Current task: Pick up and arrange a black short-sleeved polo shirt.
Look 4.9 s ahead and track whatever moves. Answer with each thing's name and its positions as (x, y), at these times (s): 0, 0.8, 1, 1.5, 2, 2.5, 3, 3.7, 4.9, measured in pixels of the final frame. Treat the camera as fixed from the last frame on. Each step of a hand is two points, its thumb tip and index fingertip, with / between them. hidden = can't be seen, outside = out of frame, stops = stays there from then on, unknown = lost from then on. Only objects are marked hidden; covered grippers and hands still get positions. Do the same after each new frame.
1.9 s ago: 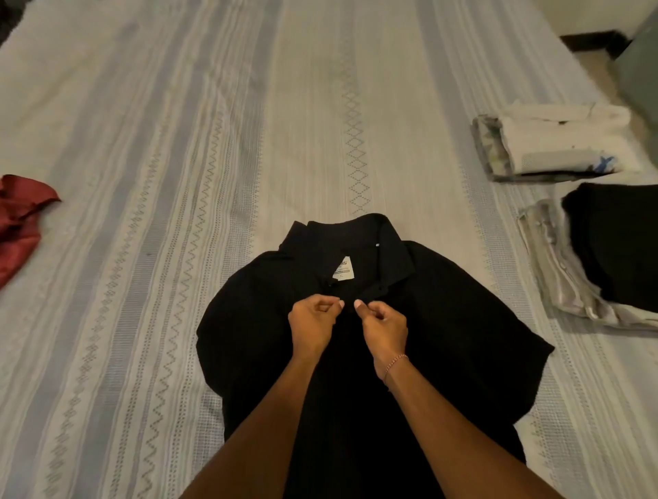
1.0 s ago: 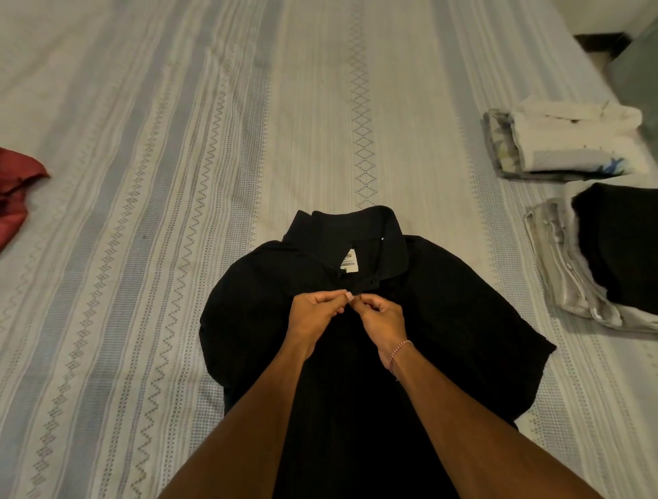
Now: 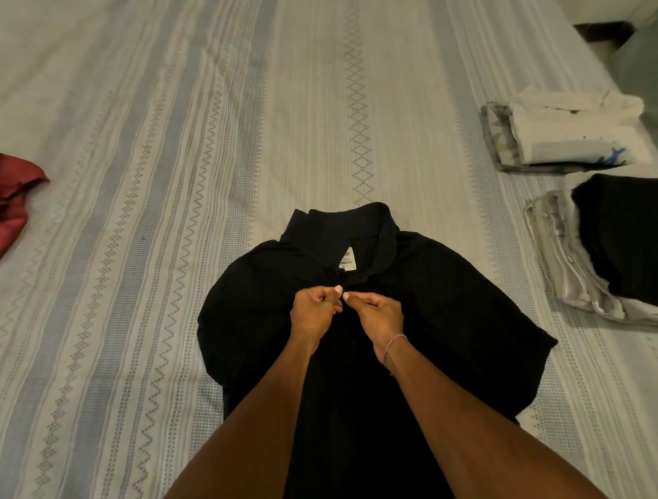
left hand: (340, 286)/(343, 294) (335, 289)/(340, 296) (339, 289)/(341, 295) (339, 289)/(343, 295) (344, 296)/(342, 295) (334, 281)/(329, 280) (338, 266)/(336, 262) (334, 263)/(339, 265) (342, 270)/(334, 271)
right hand: (344, 295)/(346, 293) (349, 292)/(350, 291) (348, 294)/(350, 293) (351, 295)/(351, 296) (354, 294)/(349, 293) (355, 295)/(367, 285) (352, 265)/(352, 258) (348, 270)/(349, 262) (351, 264)/(349, 269)

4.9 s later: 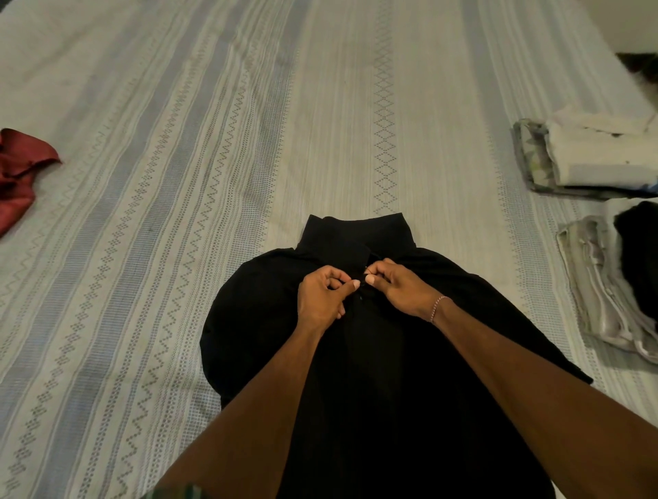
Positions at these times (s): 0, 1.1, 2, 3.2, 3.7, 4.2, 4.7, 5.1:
black short-sleeved polo shirt: (372, 396) (374, 395) (372, 395) (372, 394) (373, 392) (370, 389) (374, 390) (372, 419)
left hand: (356, 281)/(348, 281) (354, 276)/(349, 280) (355, 273)/(350, 283) (351, 269)/(348, 284) (353, 267)/(347, 284) (342, 247)/(347, 282) (323, 241)/(324, 238) (287, 248)/(303, 253)
right hand: (367, 275)/(364, 280) (362, 286)/(368, 278) (360, 284)/(367, 284) (363, 281)/(353, 271) (358, 277)/(362, 272) (371, 247)/(382, 260) (402, 262)/(401, 261) (442, 256)/(422, 260)

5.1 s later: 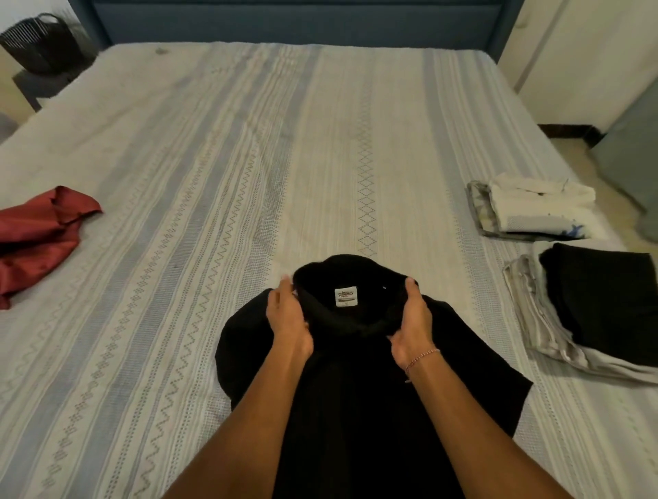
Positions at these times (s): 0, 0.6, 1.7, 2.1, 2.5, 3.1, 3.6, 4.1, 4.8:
black short-sleeved polo shirt: (356, 414) (360, 444) (363, 447) (361, 443) (364, 448) (361, 451) stops
left hand: (289, 278)/(301, 283) (324, 326)/(305, 315) (324, 323)/(315, 344) (326, 326)/(302, 322) (296, 318)/(296, 331) (322, 354)/(315, 363) (345, 330)/(334, 338) (318, 341)/(299, 355) (316, 347)/(313, 338)
right hand: (405, 283)/(393, 288) (382, 339)/(400, 319) (387, 351)/(404, 331) (404, 334)/(404, 331) (400, 353)/(407, 358) (388, 341)/(386, 347) (388, 365)/(398, 369) (396, 363)/(398, 377) (377, 359)/(395, 355)

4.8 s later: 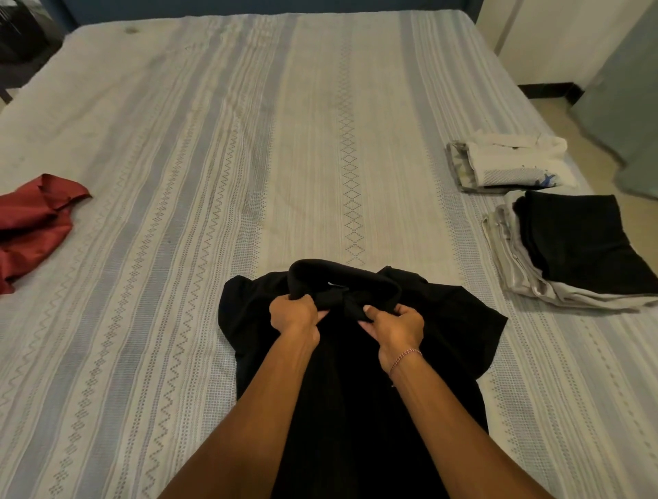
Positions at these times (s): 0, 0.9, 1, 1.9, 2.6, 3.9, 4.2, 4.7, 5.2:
black short-sleeved polo shirt: (354, 389) (353, 353) (353, 352) (379, 407) hidden hidden hidden hidden hidden
left hand: (309, 300)/(305, 294) (302, 260)/(302, 267) (293, 250)/(294, 258) outside unknown
right hand: (364, 306)/(381, 303) (386, 248)/(393, 251) (385, 240)/(389, 242) outside/(582, 17) unknown

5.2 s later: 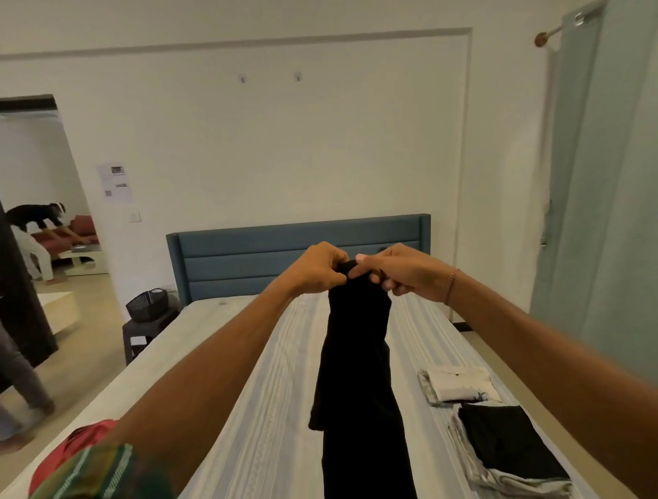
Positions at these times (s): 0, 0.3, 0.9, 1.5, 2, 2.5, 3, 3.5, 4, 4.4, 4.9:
black short-sleeved polo shirt: (360, 401) (337, 390) (349, 397) (356, 371) (341, 375) (340, 380) (327, 383) (320, 398) (332, 438) outside outside
left hand: (338, 280)/(340, 280) (322, 267)/(328, 267) (335, 241)/(343, 254) (268, 245)/(268, 252) (258, 242)/(263, 260) (242, 240)/(244, 264) (238, 259)/(233, 264) (216, 252)/(215, 261) (211, 269)/(196, 285) (228, 306)/(207, 317) (263, 374)/(250, 375)
right hand: (358, 256)/(358, 281) (394, 240)/(386, 236) (348, 248)/(339, 240) (412, 228)/(416, 230) (417, 236)/(415, 247) (410, 243)/(427, 253) (431, 242)/(425, 237) (418, 240)/(433, 243) (457, 255)/(472, 275) (514, 277)/(518, 300) (447, 354)/(462, 365)

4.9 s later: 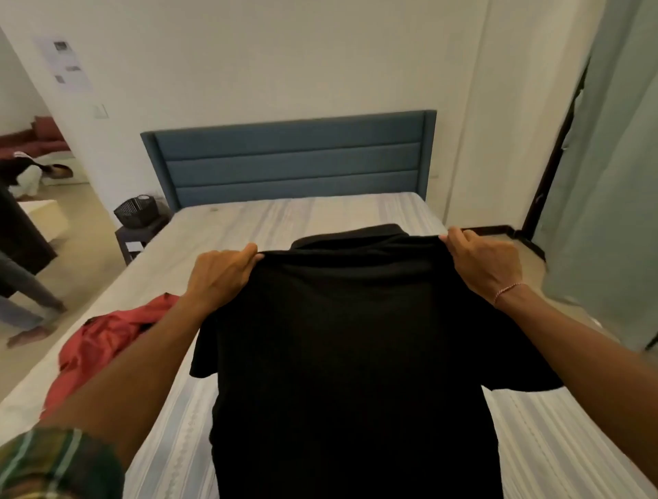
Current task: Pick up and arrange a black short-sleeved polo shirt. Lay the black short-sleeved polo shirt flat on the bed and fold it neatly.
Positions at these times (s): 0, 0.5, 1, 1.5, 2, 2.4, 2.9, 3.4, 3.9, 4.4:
black short-sleeved polo shirt: (352, 391) (345, 378) (348, 376) (348, 373) (348, 367) (348, 373) stops
left hand: (257, 257)/(243, 258) (296, 308)/(290, 313) (301, 320)/(297, 322) (314, 309)/(314, 310) (332, 321)/(328, 318) (331, 316)/(328, 309) (397, 345)/(394, 331) (416, 348)/(399, 328) (425, 349)/(410, 328) (425, 357)/(410, 327)
right hand: (449, 235)/(463, 247) (391, 305)/(399, 307) (387, 315)/(394, 318) (379, 308)/(380, 309) (356, 318)/(358, 317) (363, 316)/(369, 307) (411, 345)/(412, 345) (441, 343)/(439, 341) (445, 346)/(449, 345) (450, 352)/(456, 356)

